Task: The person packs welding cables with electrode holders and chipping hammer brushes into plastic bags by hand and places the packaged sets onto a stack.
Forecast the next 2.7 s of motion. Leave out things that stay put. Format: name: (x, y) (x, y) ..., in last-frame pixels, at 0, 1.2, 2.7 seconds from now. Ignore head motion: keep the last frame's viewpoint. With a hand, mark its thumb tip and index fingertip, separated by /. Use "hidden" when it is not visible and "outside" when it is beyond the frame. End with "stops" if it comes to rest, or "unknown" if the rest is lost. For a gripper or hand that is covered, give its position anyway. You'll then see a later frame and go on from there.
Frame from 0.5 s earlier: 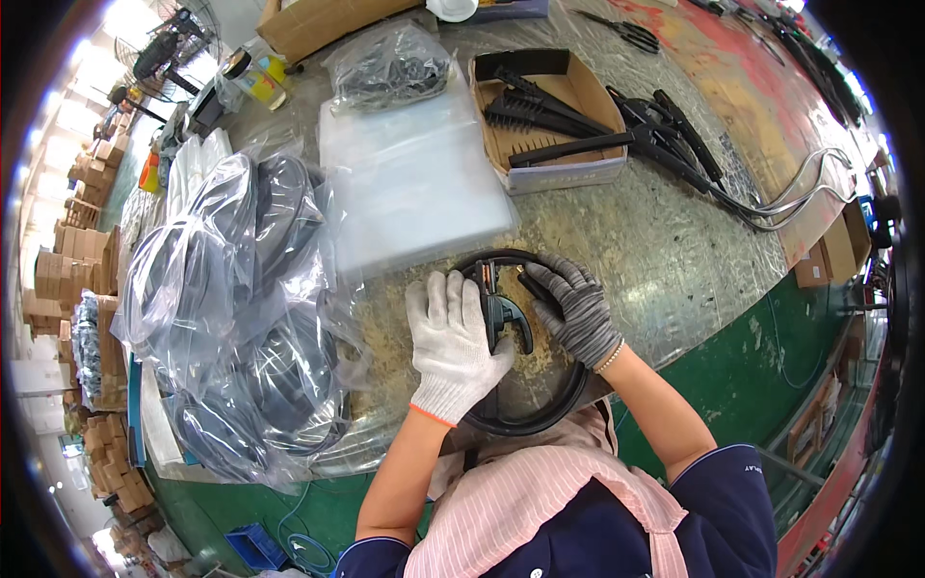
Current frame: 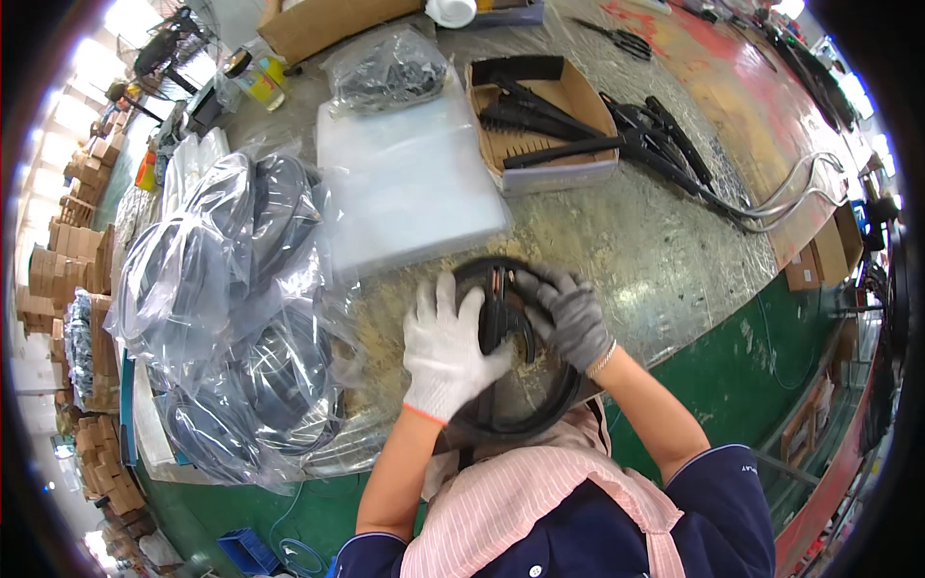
coiled black welding cable with electrode holder: (506, 348) (499, 367) (499, 367)
clear empty plastic bag: (410, 179) (400, 186) (450, 257)
left hand: (500, 349)/(473, 297) (441, 260)/(429, 252) (430, 380)/(443, 347)
right hand: (530, 320)/(523, 282) (497, 237)/(486, 210) (583, 246)/(564, 225)

